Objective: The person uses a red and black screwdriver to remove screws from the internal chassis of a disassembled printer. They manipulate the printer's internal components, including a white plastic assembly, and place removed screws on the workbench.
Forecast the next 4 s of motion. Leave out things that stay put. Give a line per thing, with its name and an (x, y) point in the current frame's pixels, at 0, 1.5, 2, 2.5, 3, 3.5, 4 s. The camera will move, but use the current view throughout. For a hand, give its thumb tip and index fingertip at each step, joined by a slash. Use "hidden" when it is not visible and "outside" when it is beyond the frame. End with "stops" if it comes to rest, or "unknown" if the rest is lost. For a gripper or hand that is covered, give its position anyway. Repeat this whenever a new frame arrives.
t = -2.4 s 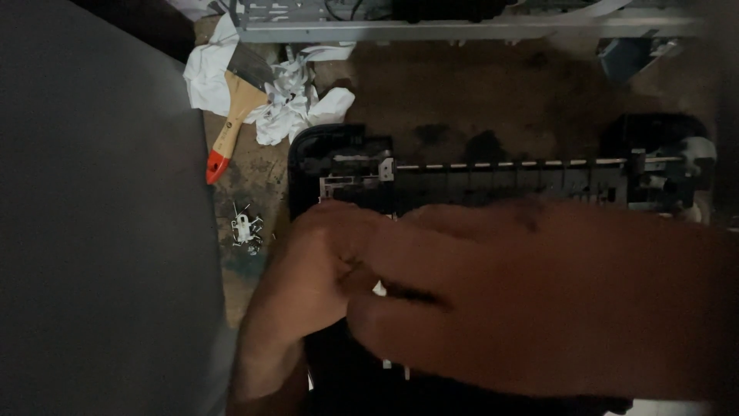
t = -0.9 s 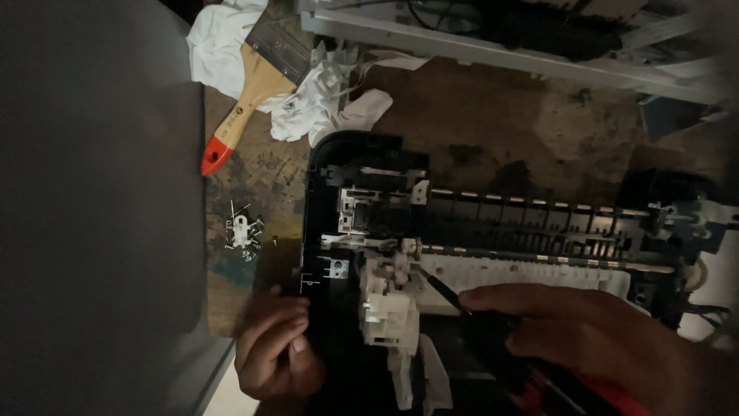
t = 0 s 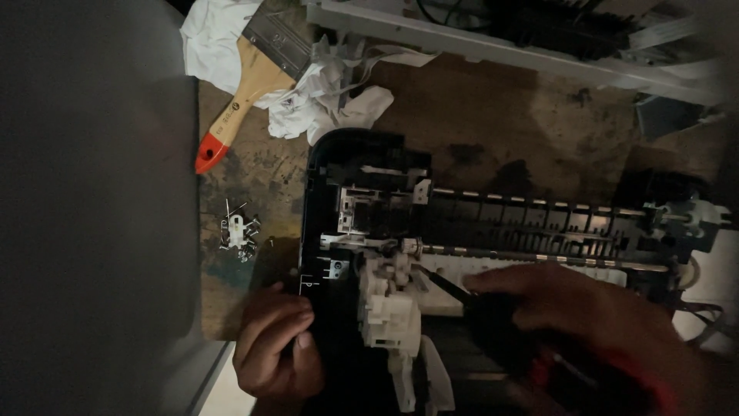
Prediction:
red and black screwdriver: (543, 356) (550, 356) (501, 298) (463, 308) (436, 316) (476, 367) (451, 317)
left hand: (299, 332)/(310, 316) (301, 330)/(314, 308) (283, 332)/(282, 307) (445, 322)/(457, 205) (431, 348)/(464, 250) (393, 260)/(417, 217) (438, 279)/(461, 285)
right hand: (512, 384)/(509, 318) (512, 415)/(510, 303) (455, 338)/(470, 268) (502, 320)/(404, 375) (449, 332)/(446, 272) (424, 394)/(467, 308) (502, 395)/(406, 376)

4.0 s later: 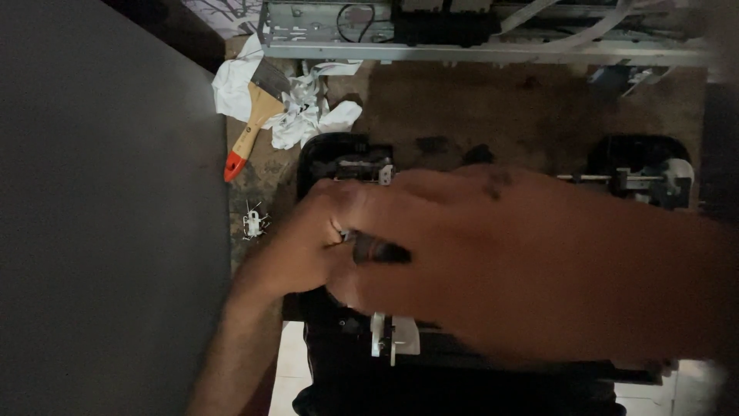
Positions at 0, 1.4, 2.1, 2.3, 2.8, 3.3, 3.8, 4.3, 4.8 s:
red and black screwdriver: (381, 250) (407, 204) (408, 249) (414, 252) (417, 272) (413, 274) (408, 275) (391, 260) (396, 265)
left hand: (390, 236)/(408, 239) (397, 238)/(415, 227) (402, 236)/(406, 238) (398, 233)/(407, 243) (395, 241)/(408, 236) (401, 225)/(389, 247) (381, 197)/(370, 212) (360, 184)/(352, 192) (396, 224)/(384, 237)
right hand: (437, 319)/(338, 284) (434, 257)/(348, 217) (393, 300)/(343, 259) (401, 313)/(345, 254) (398, 302)/(358, 283) (392, 334)/(324, 254) (382, 316)/(346, 192) (387, 297)/(346, 200) (417, 283)/(355, 227)

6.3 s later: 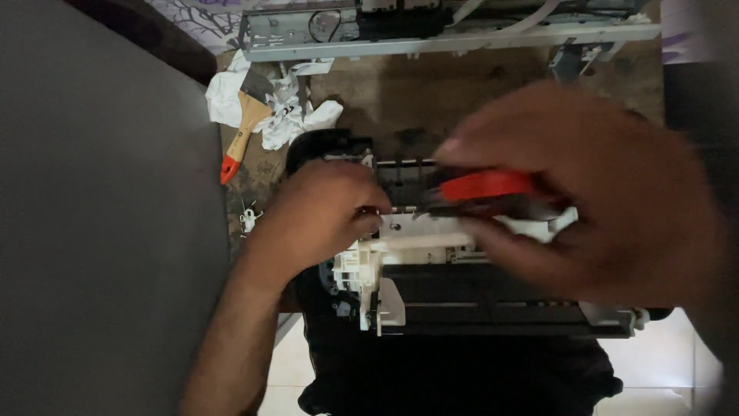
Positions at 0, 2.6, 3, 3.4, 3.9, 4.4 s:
red and black screwdriver: (491, 193) hidden (661, 170) (537, 327) (409, 314) (163, 243)
left hand: (375, 225)/(386, 215) (259, 197)/(257, 181) (221, 219)/(217, 203) outside/(434, 334) (404, 371)/(377, 298) (199, 286)/(177, 270)

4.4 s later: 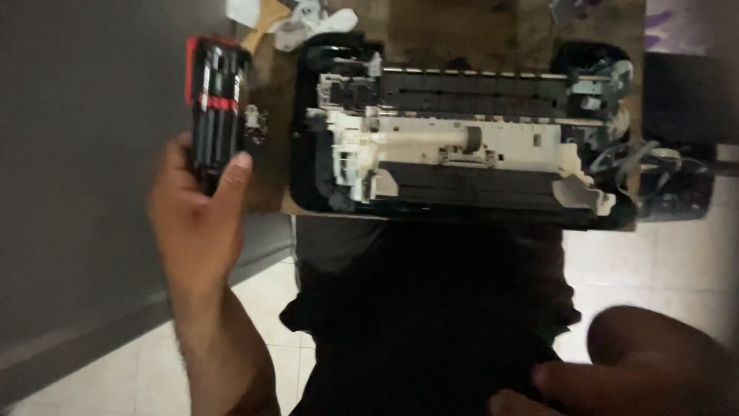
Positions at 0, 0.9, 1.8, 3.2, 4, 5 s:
red and black screwdriver: (217, 110) (350, 207) (511, 267) (296, 132) (361, 112) (457, 133)
black printer chassis: (462, 133) (472, 165) (612, 161) (515, 211) (494, 209) (492, 209)
white and black plastic paper feed assembly: (462, 156) (479, 188) (638, 190) (545, 189) (509, 178) (493, 167)
left hand: (244, 158)/(222, 144) (304, 232)/(307, 222) (465, 296)/(466, 288) (318, 163)/(305, 160) (311, 178)/(297, 165) (317, 181)/(307, 153)
right hand: outside/(489, 400) (542, 277)/(537, 246) (611, 245)/(633, 209) (595, 155)/(590, 172) outside (730, 244)/(696, 210)

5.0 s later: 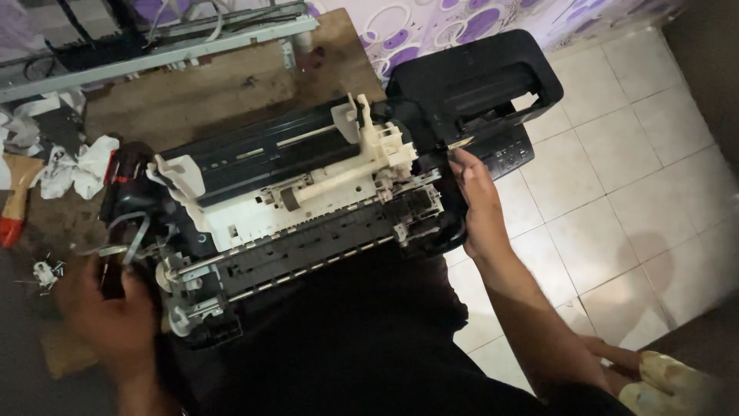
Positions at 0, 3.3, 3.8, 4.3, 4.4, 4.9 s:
red and black screwdriver: (122, 191) (150, 134) (150, 134) (150, 134) (150, 134) hidden
black printer chassis: (306, 222) (309, 203) stops
white and black plastic paper feed assembly: (283, 187) (288, 155) (288, 155) (288, 155) (288, 155) (299, 179)
right hand: (468, 169)/(452, 152) (521, 173)/(510, 208) (516, 159)/(507, 193) (461, 155)/(480, 161) (425, 165)/(433, 120) (415, 179)/(400, 124)

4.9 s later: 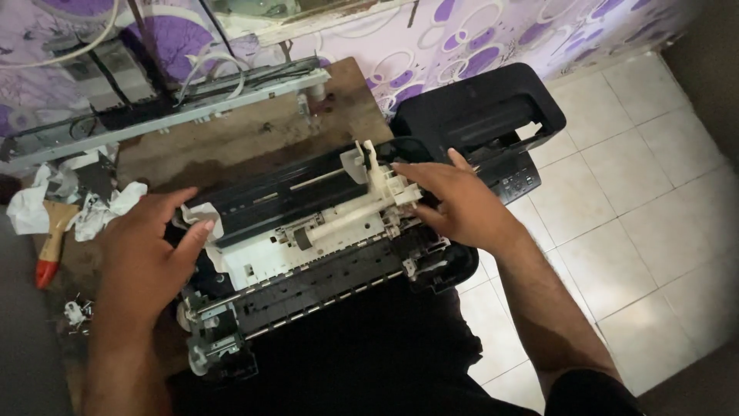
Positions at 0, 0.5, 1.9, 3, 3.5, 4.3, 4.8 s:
white and black plastic paper feed assembly: (298, 224) (289, 224) (282, 223) (283, 221) (286, 219) (289, 214) (292, 205)
left hand: (208, 222)/(192, 188) (195, 223)/(188, 192) (182, 219)/(175, 192) (176, 220)/(167, 191) (173, 226)/(157, 191) (171, 224)/(155, 199) (166, 239)/(149, 208)
right hand: (411, 215)/(394, 165) (411, 213)/(397, 174) (405, 213)/(401, 175) (406, 210)/(405, 173) (412, 211)/(412, 175) (412, 209)/(421, 172) (420, 210)/(426, 174)

